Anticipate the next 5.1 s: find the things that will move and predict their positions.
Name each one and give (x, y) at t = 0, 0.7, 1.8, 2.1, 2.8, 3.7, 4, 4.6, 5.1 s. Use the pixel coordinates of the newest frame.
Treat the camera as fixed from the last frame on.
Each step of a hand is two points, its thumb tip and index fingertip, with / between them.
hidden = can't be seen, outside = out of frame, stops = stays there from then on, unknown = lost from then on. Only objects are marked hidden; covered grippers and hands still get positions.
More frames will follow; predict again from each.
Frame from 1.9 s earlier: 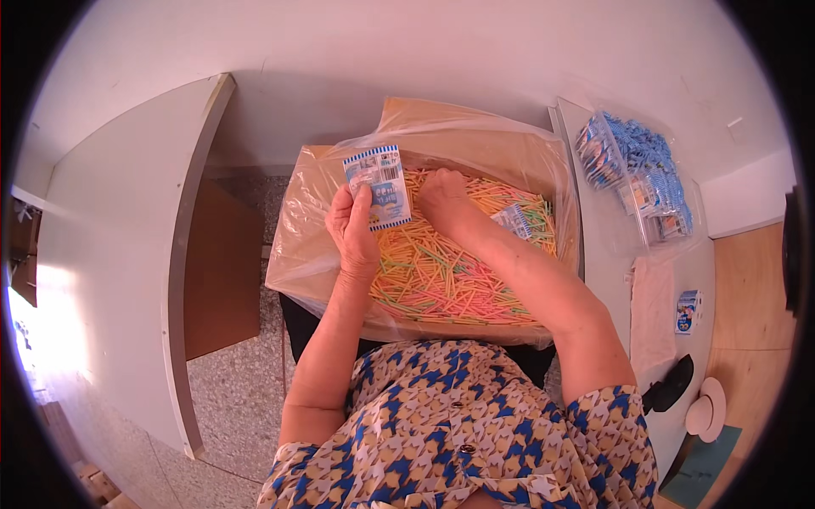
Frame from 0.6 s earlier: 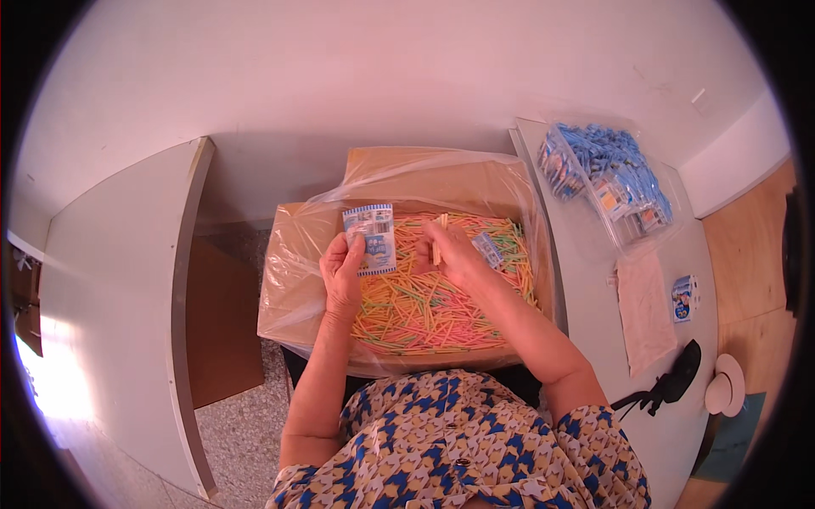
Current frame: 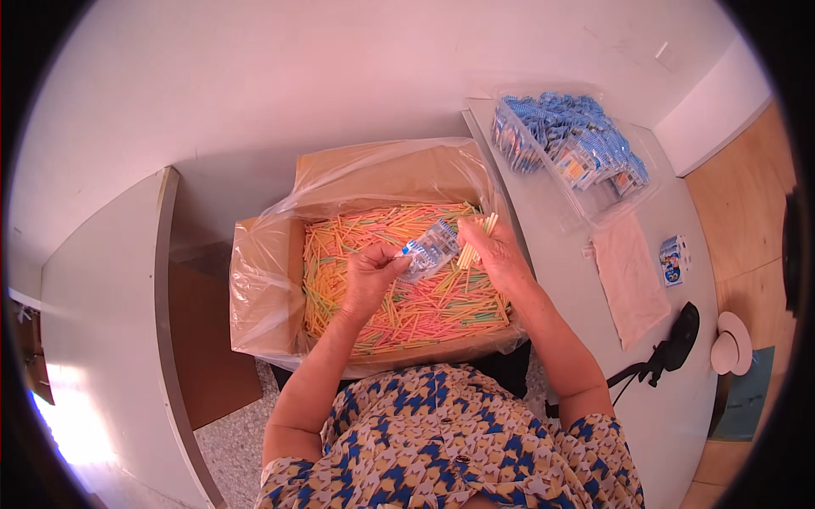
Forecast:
blue and clear plastic packet: (418, 258) (418, 258) (652, 277) (642, 266) stops
blue and clear plastic packet: hidden hidden hidden hidden (441, 249) (317, 220) (328, 219) (351, 240) (326, 228)
bunch of colored sticks: (476, 242) (435, 232) hidden hidden hidden hidden hidden hidden hidden
bunch of colored sticks: hidden hidden hidden hidden hidden hidden hidden (369, 264) (374, 244)
left hand: (404, 258)/(407, 255) (409, 257)/(414, 254) (410, 262)/(410, 253) (421, 250)/(417, 234) (428, 228)/(431, 220) (301, 225)/(309, 222) (313, 225)/(316, 221) (339, 239)/(347, 237) (311, 226)/(323, 225)
right hand: (464, 221)/(467, 244) (411, 227)/(415, 244) (664, 262)/(665, 258) (647, 253)/(658, 243) (467, 228)/(467, 201) (388, 291)/(377, 261) (380, 279)/(380, 271) (364, 276)/(359, 266) (371, 258)/(368, 265)

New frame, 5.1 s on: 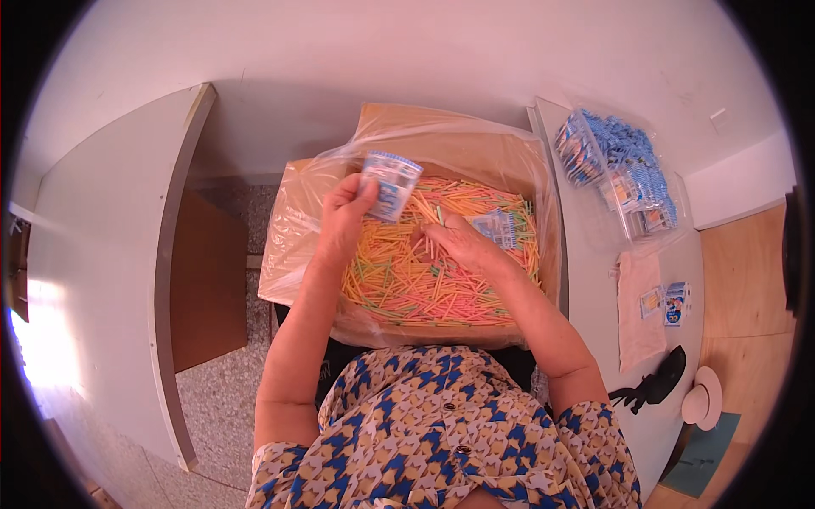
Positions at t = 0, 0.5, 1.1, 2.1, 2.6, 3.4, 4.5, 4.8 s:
blue and clear plastic packet: (390, 186) (378, 184) (391, 193) (460, 233) (469, 240) (477, 241) stops
bunch of colored sticks: (429, 214) (442, 193) (448, 197) (527, 234) (512, 248) (522, 224) (513, 217) (505, 213)
left hand: (373, 179)/(386, 182) (365, 179)/(379, 177) (378, 188)/(388, 190) (447, 228)/(457, 226) (456, 235)/(462, 237) (460, 252)/(466, 242) (466, 241)/(471, 235) (465, 238)/(471, 234)
right hand: (424, 228)/(417, 233) (427, 179)/(427, 186) (434, 169)/(433, 186) (518, 212)/(518, 229) (490, 240)/(491, 249) (506, 201)/(499, 213) (482, 211)/(489, 219) (474, 214)/(486, 215)

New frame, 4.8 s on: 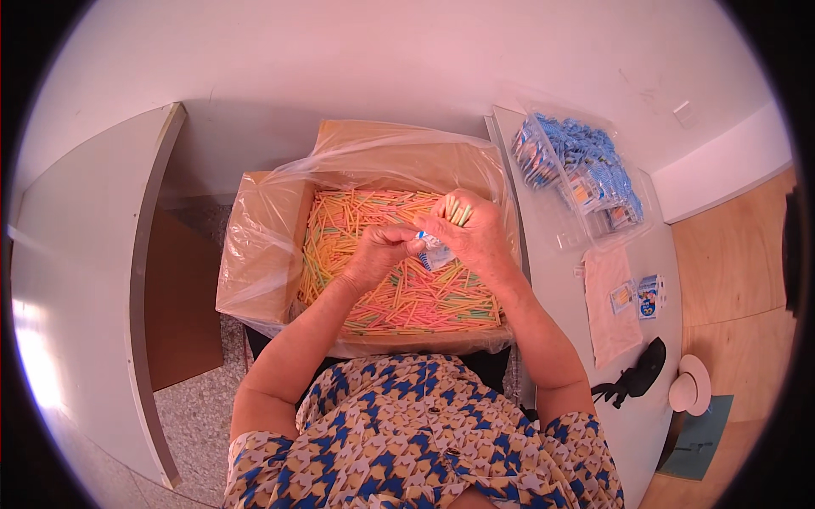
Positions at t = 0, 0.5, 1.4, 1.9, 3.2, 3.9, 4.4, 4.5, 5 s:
blue and clear plastic packet: (430, 244) (430, 239) (434, 238) (422, 228) (396, 199) (419, 231) (425, 238) (427, 237) (418, 243)
a few colored sticks: hidden hidden hidden hidden hidden (469, 206) (442, 219) hidden hidden
left hand: (421, 244)/(426, 240) (419, 241)/(427, 238) (416, 240)/(423, 238) (410, 230)/(418, 231) (378, 203)/(388, 198) (401, 226)/(410, 226) (410, 234)/(419, 236) (409, 232)/(420, 235) (398, 235)/(405, 243)
right hand: (425, 218)/(438, 219) (446, 234)/(451, 227) (466, 232)/(465, 230) (440, 216)/(437, 205) (395, 298)/(395, 296) (460, 215)/(464, 205) (433, 226)/(437, 214) (436, 228)/(438, 210) (431, 254)/(436, 235)

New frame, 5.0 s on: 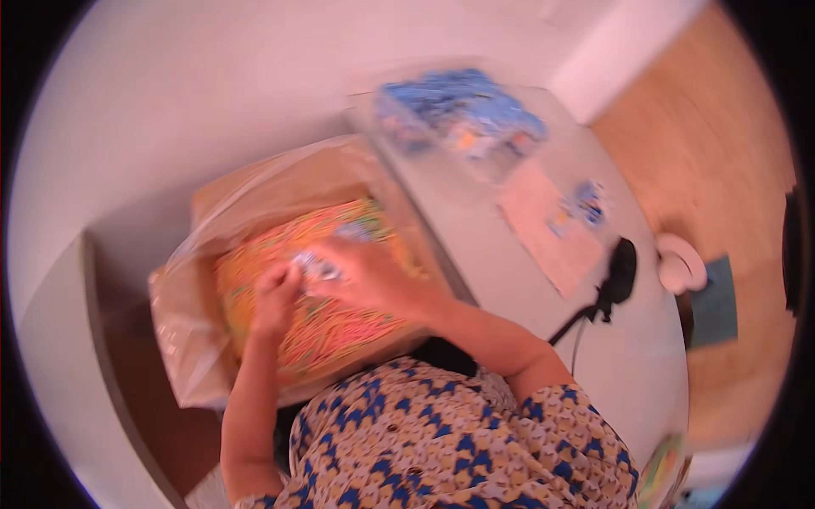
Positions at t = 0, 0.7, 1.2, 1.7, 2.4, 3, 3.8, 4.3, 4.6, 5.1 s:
blue and clear plastic packet: (318, 266) (566, 214) (563, 221) stops
blue and clear plastic packet: hidden hidden (347, 249) (310, 266) (243, 250) (228, 251) (216, 258) (222, 260) (225, 261) (236, 265)
bunch of colored sticks: hidden hidden hidden hidden hidden hidden (270, 245) (280, 252) (276, 247) (307, 275)
left hand: (298, 266)/(309, 271) (341, 262)/(337, 238) (334, 241)/(327, 228) (303, 269)/(308, 267) (237, 259)/(240, 258) (220, 258)/(226, 258) (208, 268)/(215, 267) (215, 267)/(220, 265) (218, 266)/(223, 263) (234, 263)/(241, 253)
right hand: (321, 275)/(317, 256) (581, 217)/(586, 202) (481, 239)/(477, 222) (394, 295)/(394, 286) (321, 345)/(312, 337) (316, 338)/(315, 333) (258, 238)/(259, 242) (260, 241)/(261, 244) (257, 246)/(256, 248) (288, 285)/(306, 294)

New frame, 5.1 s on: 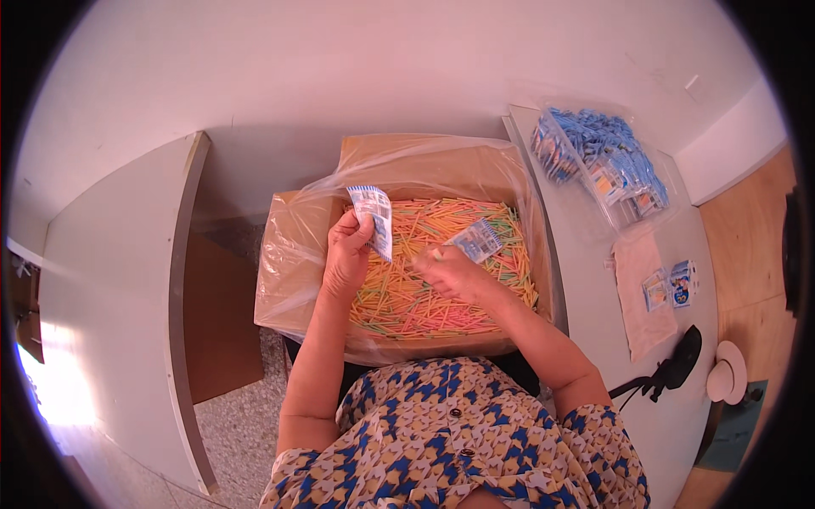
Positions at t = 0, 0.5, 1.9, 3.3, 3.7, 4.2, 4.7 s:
blue and clear plastic packet: (373, 220) (441, 237) (451, 256) (460, 256) (457, 257) (452, 264) (452, 254)
bunch of colored sticks: (437, 255) (501, 244) (494, 260) (481, 235) (480, 232) (479, 229) (511, 217)
left hand: (372, 218)/(382, 212) (435, 233)/(447, 231) (443, 248)/(450, 253) (454, 262)/(461, 253) (452, 260)/(459, 255) (450, 253)/(458, 258) (443, 248)/(448, 251)
right hand: (416, 257)/(428, 271) (503, 215)/(497, 239) (475, 259)/(484, 269) (460, 222)/(465, 229) (453, 231)/(463, 234) (457, 229)/(469, 233) (490, 204)/(494, 213)

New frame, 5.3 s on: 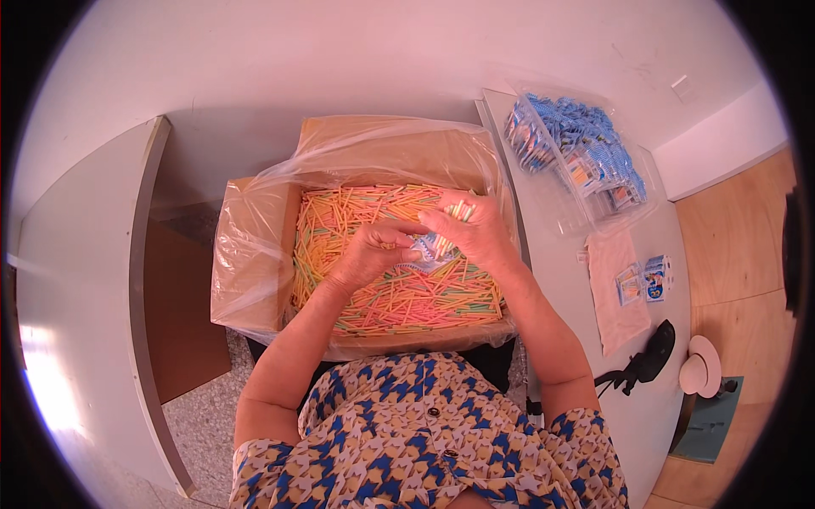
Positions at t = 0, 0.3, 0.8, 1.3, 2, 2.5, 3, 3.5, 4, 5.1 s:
blue and clear plastic packet: (429, 251) (424, 258) (421, 238) (468, 270) (627, 283) stops
blue and clear plastic packet: hidden hidden hidden hidden hidden (432, 233) (404, 228) (390, 194) (351, 172) (343, 171)
left hand: (415, 255)/(420, 244) (416, 251)/(423, 242) (407, 238)/(414, 233) (394, 244)/(401, 239) (425, 235)/(417, 215) (418, 213)/(413, 210) (397, 226)/(403, 225) (373, 192)/(375, 195) (341, 174)/(342, 185) (332, 173)/(338, 175)
right hand: (427, 216)/(435, 222) (413, 230)/(427, 233) (423, 239)/(430, 213) (503, 258)/(500, 249) (635, 284)/(642, 274) (558, 271)/(560, 260) (461, 292)/(462, 279) (404, 309)/(401, 284) (391, 266)/(396, 255) (386, 180)/(384, 190)

